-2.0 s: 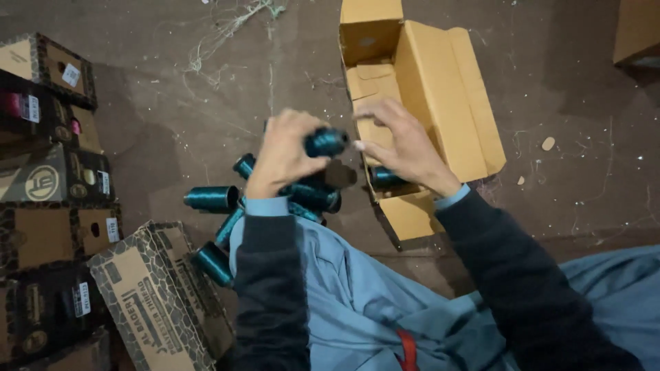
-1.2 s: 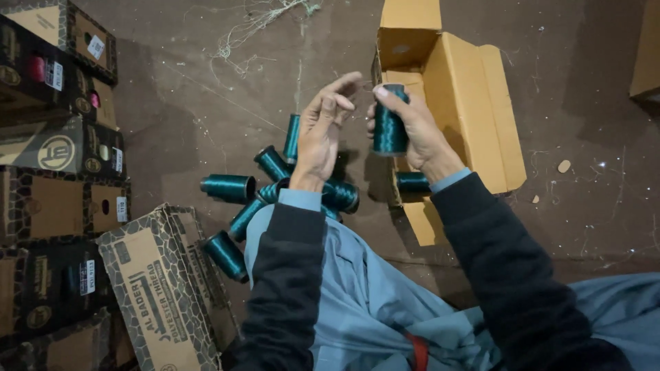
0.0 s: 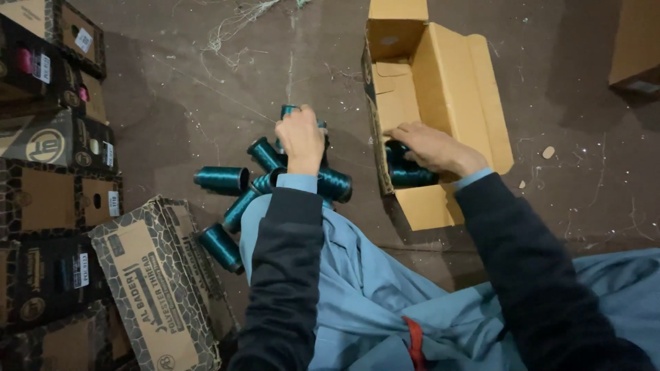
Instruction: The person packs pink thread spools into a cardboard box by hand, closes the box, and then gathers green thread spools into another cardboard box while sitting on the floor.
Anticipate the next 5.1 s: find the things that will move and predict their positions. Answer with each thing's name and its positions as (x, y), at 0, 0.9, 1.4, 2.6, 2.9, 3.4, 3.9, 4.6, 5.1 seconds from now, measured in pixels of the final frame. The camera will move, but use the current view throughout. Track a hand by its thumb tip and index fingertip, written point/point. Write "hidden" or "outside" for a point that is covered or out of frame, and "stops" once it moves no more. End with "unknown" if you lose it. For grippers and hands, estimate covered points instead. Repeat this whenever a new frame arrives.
green thread spool: (333, 184) (355, 74) (382, 71) (424, 83) (440, 86) (440, 81) (431, 103) (410, 121) (402, 136)
green thread spool: (322, 139) (346, 130) (346, 130) (346, 130) (346, 130) (346, 130) (346, 130) (354, 128) (360, 110)
left hand: (323, 133)/(308, 120) (332, 91)/(331, 49) (293, 80)/(318, 80) (339, 99)/(343, 101) (317, 108)/(328, 94) (416, 142)/(412, 92) (400, 109)/(401, 129) (334, 135)/(350, 122) (345, 132)/(350, 98)
right hand: (405, 157)/(389, 137) (335, 87)/(338, 68) (370, 60)/(371, 58) (420, 53)/(406, 64) (444, 58)/(435, 63) (452, 51)/(425, 52) (428, 70)/(411, 83) (396, 117)/(416, 105) (389, 121)/(385, 95)

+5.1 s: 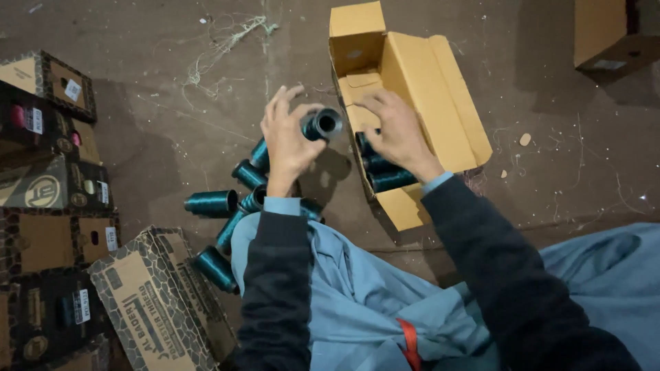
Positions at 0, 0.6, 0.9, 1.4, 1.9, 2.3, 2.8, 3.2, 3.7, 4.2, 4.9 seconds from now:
green thread spool: (321, 125) (351, 86) (359, 105) (361, 100) (381, 105) (377, 104) (366, 111) (361, 123) (330, 136) (324, 139) (304, 141)
green thread spool: (260, 156) (260, 156) (260, 156) (260, 156) (260, 156) (260, 156) (260, 156) (260, 156) (267, 147) (265, 132) (333, 85)
open yellow cardboard box: (402, 117) (402, 117) (402, 117) (402, 117) (402, 117) (402, 117) (402, 117) (390, 118) (356, 133) stops
left hand: (321, 145)/(320, 113) (336, 119)/(343, 137) (291, 100)/(306, 117) (328, 110)/(323, 123) (304, 136)/(307, 139) (315, 132)/(307, 133) (329, 125)/(324, 120) (336, 143)/(325, 124) (292, 150)/(292, 138) (280, 139)/(255, 120) (314, 118)/(327, 115)
right hand: (363, 128)/(355, 105) (337, 89)/(343, 80) (347, 92)/(354, 95) (351, 104)/(367, 99) (375, 94)/(382, 91) (379, 77)/(384, 82) (364, 98)/(391, 104) (374, 106)/(386, 106) (342, 150)/(340, 149) (337, 148)/(331, 133) (322, 93)/(326, 76)

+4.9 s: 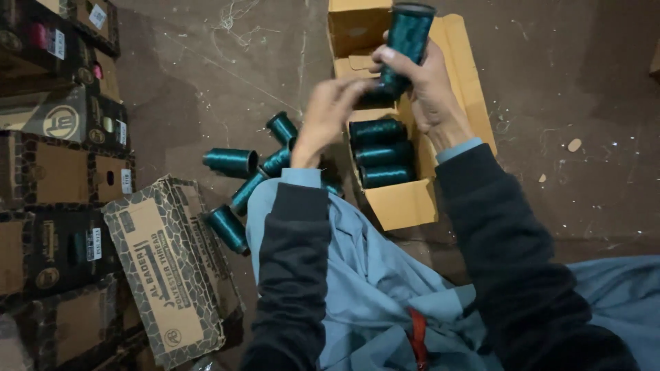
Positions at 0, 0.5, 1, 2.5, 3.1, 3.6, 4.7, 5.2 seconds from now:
green thread spool: (405, 46) (410, 59) (417, 51) (359, 91) (369, 91) stops
green thread spool: (283, 129) (283, 129) (283, 129) (281, 80) (340, 29) (394, 26) (373, 42) (366, 72)
left hand: (364, 84)/(377, 83) (340, 67)/(351, 89) (348, 80)/(365, 72) (290, 73)/(259, 42) (330, 39)/outside (336, 35)/(351, 56) (351, 68)/(355, 45) (337, 76)/(352, 66)
right hand: (384, 56)/(388, 37) (396, 45)/(394, 56) (409, 35)/(416, 35) (362, 92)/(353, 80) (319, 56)/(328, 17) (375, 11)/(383, 2) (373, 39)/(398, 18) (379, 64)/(388, 63)

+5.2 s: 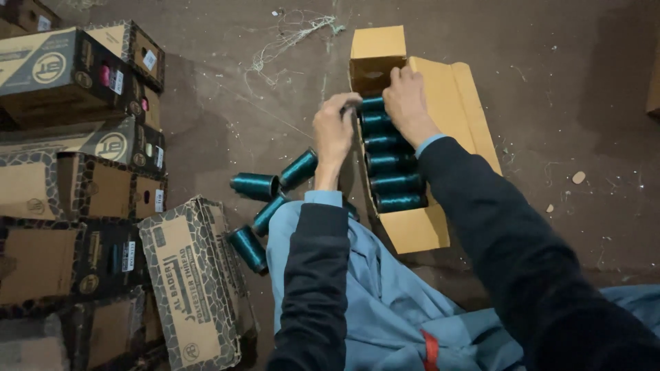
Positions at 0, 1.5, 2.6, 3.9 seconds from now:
green thread spool: (351, 210) hidden (307, 182) (384, 124)
left hand: (349, 108)/(361, 100) (318, 173)/(318, 175) (299, 176)/(301, 154) (351, 123)/(359, 136)
right hand: (386, 99)/(395, 98) (329, 195)/(329, 174) (330, 180)/(328, 164) (367, 123)/(382, 114)

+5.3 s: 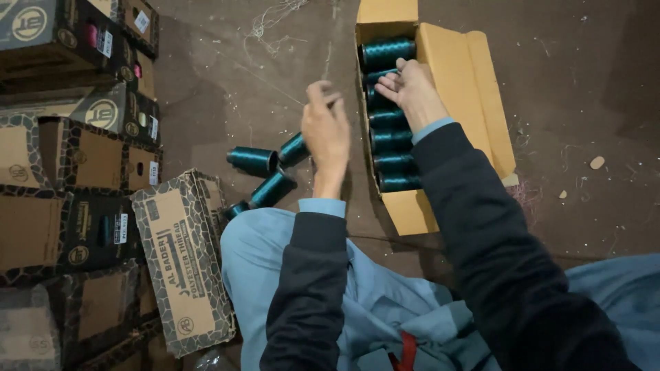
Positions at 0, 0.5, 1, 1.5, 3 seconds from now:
green thread spool: (294, 149) (304, 152) (295, 161) hidden (396, 53)
left hand: (339, 102)/(331, 88) (315, 137)/(314, 127) (317, 141)/(315, 128) (302, 131)/(298, 129) (346, 97)/(346, 107)
right hand: (407, 69)/(398, 63) (401, 70)/(401, 70) (352, 94)/(347, 79) (335, 143)/(312, 129) (390, 57)/(398, 51)

